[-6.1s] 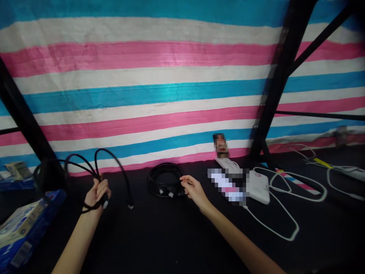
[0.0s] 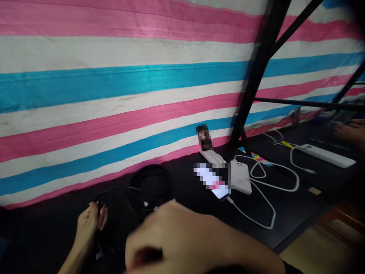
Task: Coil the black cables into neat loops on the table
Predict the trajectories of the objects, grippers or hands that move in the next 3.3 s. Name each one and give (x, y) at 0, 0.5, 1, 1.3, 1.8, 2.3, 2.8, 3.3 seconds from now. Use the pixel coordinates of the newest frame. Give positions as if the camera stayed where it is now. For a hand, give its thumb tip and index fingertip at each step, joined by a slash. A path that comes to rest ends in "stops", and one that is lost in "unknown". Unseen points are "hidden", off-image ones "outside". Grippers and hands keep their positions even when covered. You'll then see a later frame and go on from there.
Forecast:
black cable: (120, 217) (113, 210) (112, 207) (101, 201) (140, 194) (118, 215) (119, 211) (113, 214)
left hand: (96, 199)/(101, 213) (83, 201)/(90, 219) (81, 201)/(94, 206) (70, 204)/(87, 204) (87, 207)/(102, 212) (108, 211)/(116, 216) (122, 215)/(92, 196) (100, 216)/(100, 239)
right hand: outside (118, 207)/(121, 224) (133, 197)/(129, 208) (169, 159)/(157, 169) (231, 124)/(211, 130) (126, 198)/(121, 207) (116, 223)/(99, 207) (130, 212)/(118, 198)

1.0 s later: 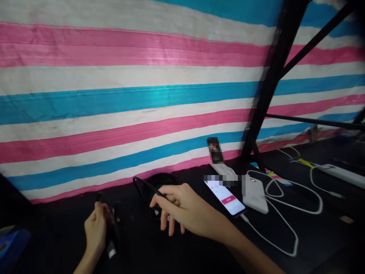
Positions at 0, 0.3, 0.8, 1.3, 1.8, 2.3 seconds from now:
black cable: (131, 209) (124, 201) (161, 198) (137, 218) (141, 213) (133, 217)
left hand: (102, 201)/(111, 208) (91, 203)/(104, 206) (107, 207)/(118, 215) (125, 214)/(132, 221) (139, 219)/(113, 197) (119, 218)/(118, 241)
right hand: (157, 199)/(152, 210) (195, 167)/(182, 174) (251, 140)/(232, 144) (152, 199)/(145, 208) (147, 220)/(135, 204) (151, 215)/(141, 200)

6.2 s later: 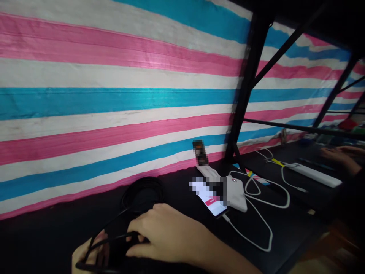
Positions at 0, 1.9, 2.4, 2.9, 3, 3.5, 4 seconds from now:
black cable: (108, 245) (101, 244) (113, 224) (126, 213) (129, 214) (134, 217) (126, 224)
left hand: (107, 233)/(108, 237) (93, 228)/(103, 249) (90, 215)/(100, 214) unknown
right hand: (127, 260)/(134, 245) (126, 225)/(124, 214) (142, 188)/(136, 190) (162, 159)/(159, 167) (165, 156)/(162, 164) (164, 157)/(160, 161) (152, 166)/(143, 175)

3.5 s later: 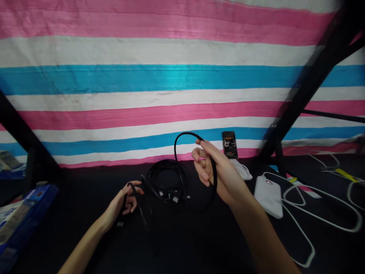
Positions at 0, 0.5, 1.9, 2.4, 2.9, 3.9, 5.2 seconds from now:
black cable: (163, 190) (156, 194) (132, 182) (125, 175) (141, 177) (143, 183) (145, 193)
left hand: (132, 185)/(139, 183) (128, 190)/(132, 198) unknown
right hand: (201, 140)/(194, 144) (186, 148)/(175, 155) (164, 208)/(161, 203) (161, 185)/(156, 192) (186, 153)/(173, 157) (163, 175)/(154, 166) (154, 189)/(149, 176)

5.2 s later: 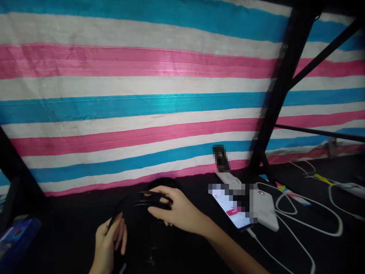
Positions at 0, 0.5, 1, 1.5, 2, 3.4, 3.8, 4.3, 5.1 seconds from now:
black cable: (143, 217) (145, 212) (154, 192) (152, 194) (147, 216) (153, 193) (149, 191) (162, 193) (160, 198)
left hand: (122, 214)/(117, 235) (127, 211)/(133, 223) (128, 208)/(138, 215) (128, 209)/(137, 231) (131, 217)/(130, 222) (140, 214)/(143, 211) (140, 212)/(137, 206) (149, 216)/(146, 202) (135, 216)/(137, 225)
right hand: (151, 211)/(146, 198) (155, 201)/(149, 193) (160, 195)/(160, 180) (156, 188)/(159, 173) (150, 206)/(145, 201) (168, 177)/(165, 179) (166, 194)/(163, 190) (175, 190)/(174, 188) (188, 191)/(184, 189)

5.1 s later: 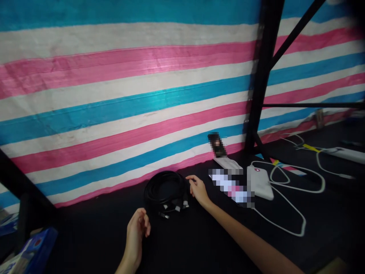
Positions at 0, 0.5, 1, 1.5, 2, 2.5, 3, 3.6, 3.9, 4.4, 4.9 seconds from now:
left hand: (144, 209)/(147, 216) (146, 210)/(149, 217) (150, 210)/(153, 219) (150, 211)/(154, 224) (153, 213)/(156, 230) (154, 213)/(149, 232) (154, 213)/(144, 230) (152, 212)/(144, 229) (153, 212)/(145, 229) (158, 213)/(147, 231) (158, 213)/(147, 230)

